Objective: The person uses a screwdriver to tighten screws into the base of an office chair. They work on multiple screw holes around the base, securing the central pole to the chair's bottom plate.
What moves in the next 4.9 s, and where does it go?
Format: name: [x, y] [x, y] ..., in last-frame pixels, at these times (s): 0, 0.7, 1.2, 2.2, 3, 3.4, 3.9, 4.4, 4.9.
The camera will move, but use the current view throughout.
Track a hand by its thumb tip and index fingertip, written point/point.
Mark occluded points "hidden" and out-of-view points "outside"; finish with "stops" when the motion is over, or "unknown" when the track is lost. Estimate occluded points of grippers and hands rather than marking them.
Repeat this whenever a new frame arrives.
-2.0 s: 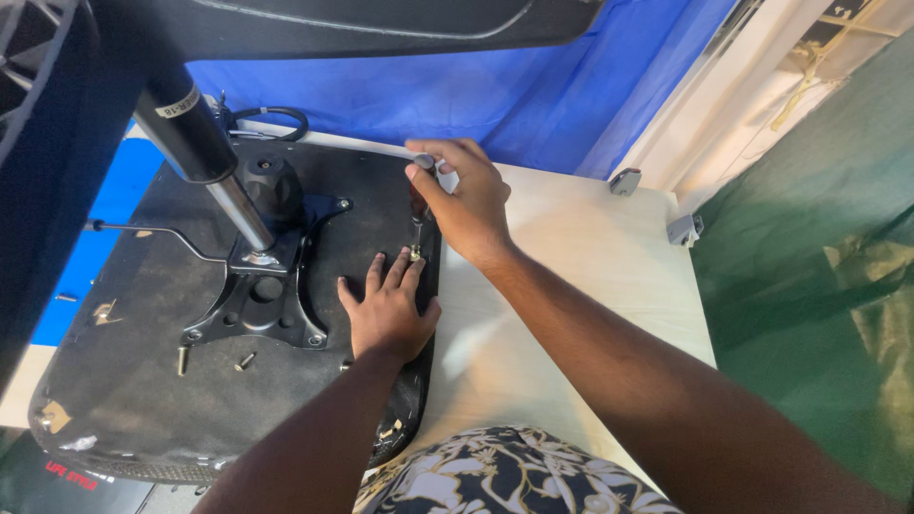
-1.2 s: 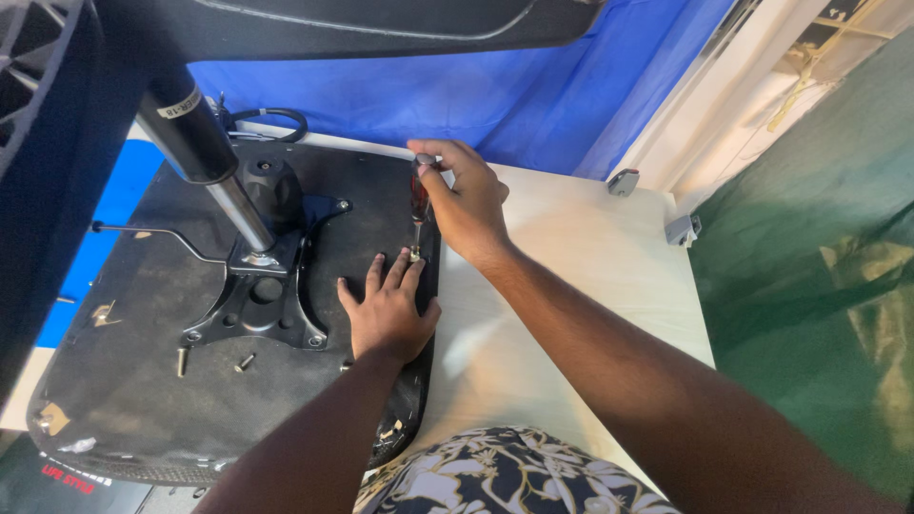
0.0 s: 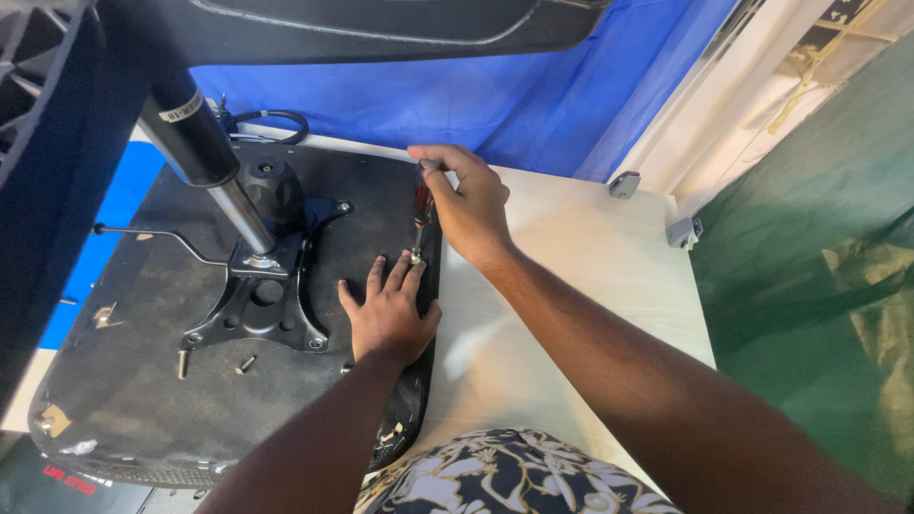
right hand: [427, 167]/[414, 152] [412, 177]/[409, 153] [419, 172]/[408, 150] [420, 169]/[415, 142] [409, 173]/[404, 155] [421, 166]/[407, 150] [424, 161]/[413, 136] [422, 161]/[414, 139] [418, 166]/[414, 141]

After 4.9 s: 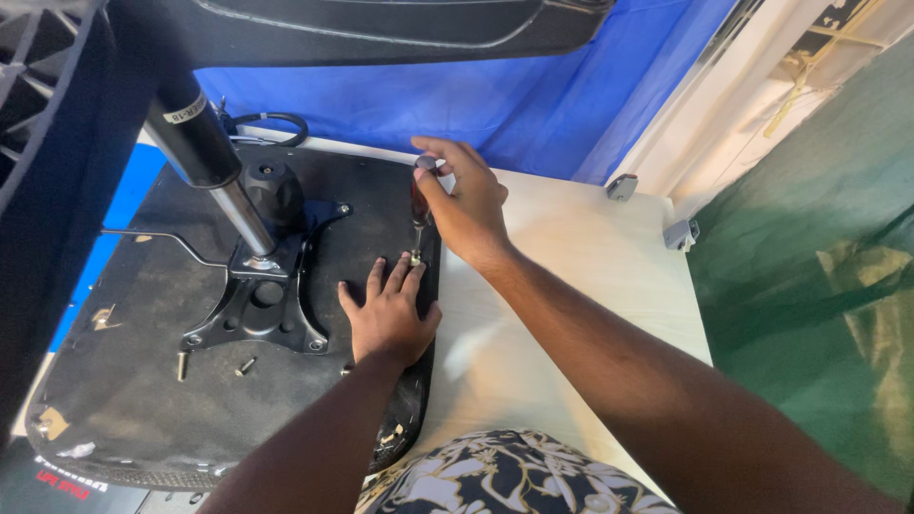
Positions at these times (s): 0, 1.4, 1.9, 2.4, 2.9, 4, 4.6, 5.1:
right hand: [419, 171]/[415, 146] [423, 173]/[407, 155] [424, 168]/[417, 142] [417, 181]/[413, 147] [409, 186]/[410, 161] stops

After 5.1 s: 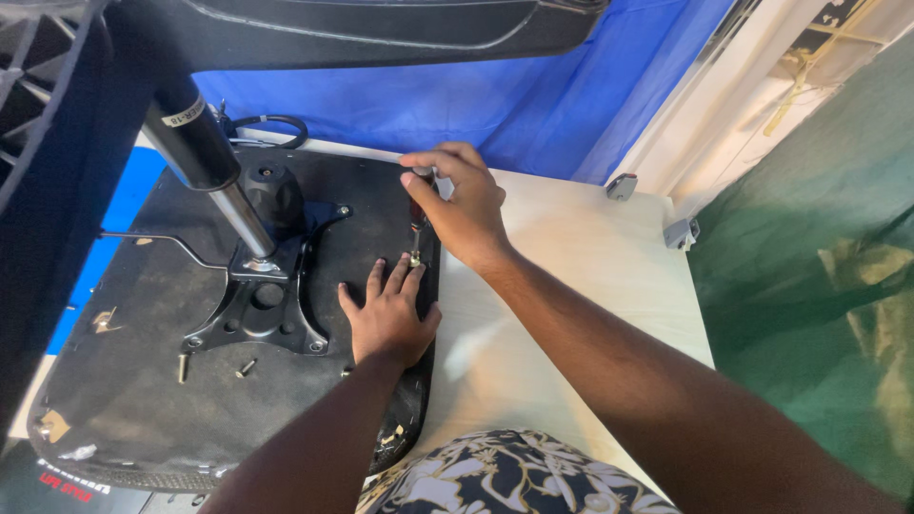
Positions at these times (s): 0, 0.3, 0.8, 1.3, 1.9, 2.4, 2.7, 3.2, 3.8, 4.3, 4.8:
right hand: [407, 183]/[406, 165] [418, 176]/[415, 147] [412, 181]/[409, 153] [408, 181]/[406, 163] [408, 184]/[405, 169] [409, 185]/[408, 164] [421, 175]/[408, 155] [420, 166]/[415, 147] [425, 168]/[410, 155] [425, 166]/[413, 155] [419, 178]/[416, 148]

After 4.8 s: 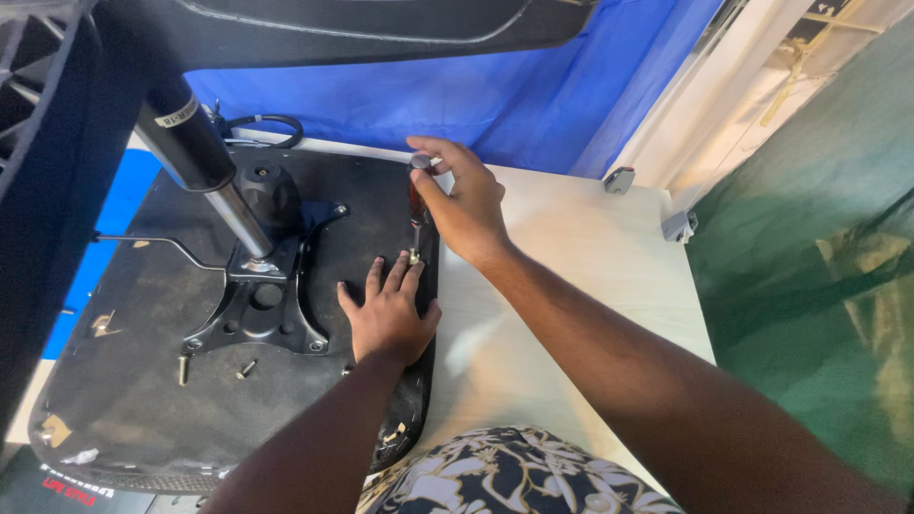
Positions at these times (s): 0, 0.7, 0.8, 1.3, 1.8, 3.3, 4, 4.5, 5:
right hand: [415, 176]/[412, 145] [421, 168]/[405, 153] [408, 174]/[402, 160] [407, 176]/[395, 160] [415, 169]/[401, 155] [420, 171]/[414, 142] [412, 169]/[400, 152] stops

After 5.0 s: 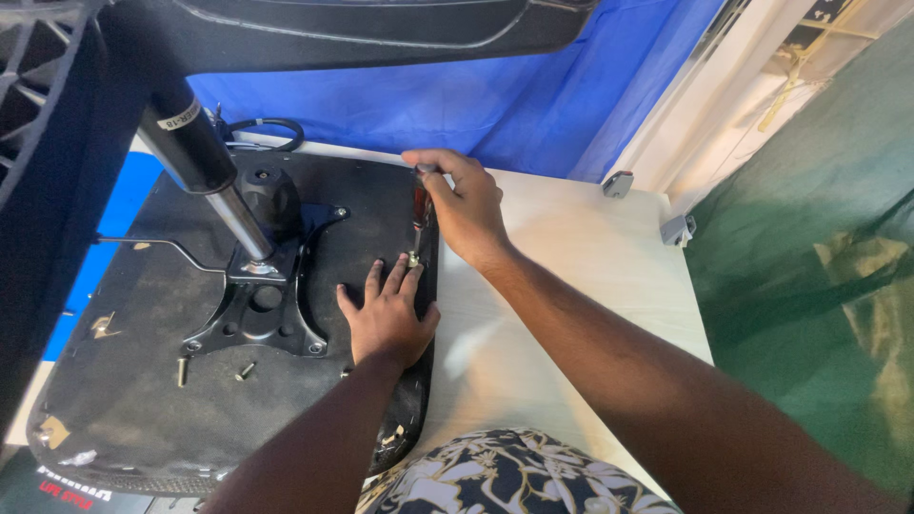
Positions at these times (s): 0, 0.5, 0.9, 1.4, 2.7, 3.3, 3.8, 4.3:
right hand: [422, 169]/[406, 157] [422, 172]/[412, 146] [414, 181]/[416, 156] [407, 191]/[405, 165] [423, 170]/[407, 156] [426, 166]/[413, 145] [423, 170]/[416, 143] [418, 176]/[419, 144]

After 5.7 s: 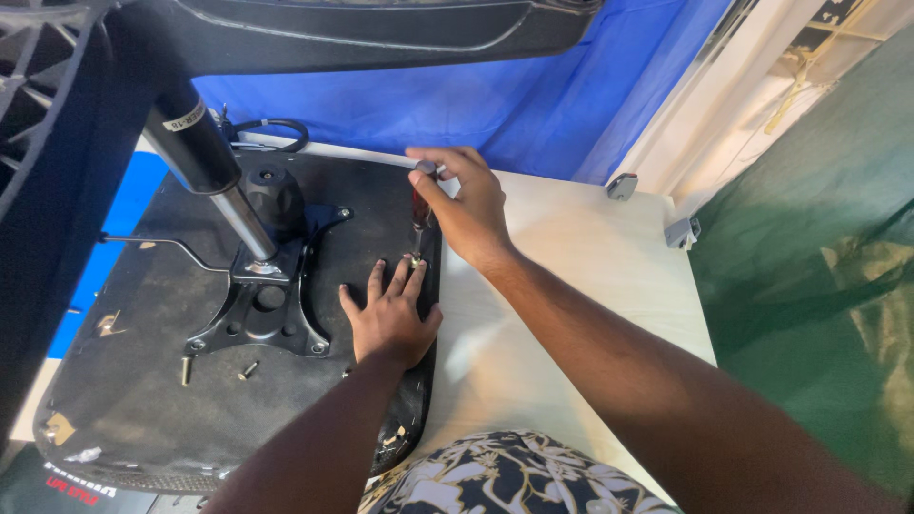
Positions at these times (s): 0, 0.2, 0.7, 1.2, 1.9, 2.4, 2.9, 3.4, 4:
right hand: [416, 181]/[413, 160] [425, 166]/[411, 149] [423, 169]/[412, 150] [426, 167]/[414, 149] [420, 178]/[419, 160] [415, 183]/[415, 164] [410, 184]/[406, 171] [411, 186]/[409, 164] [418, 176]/[421, 143]

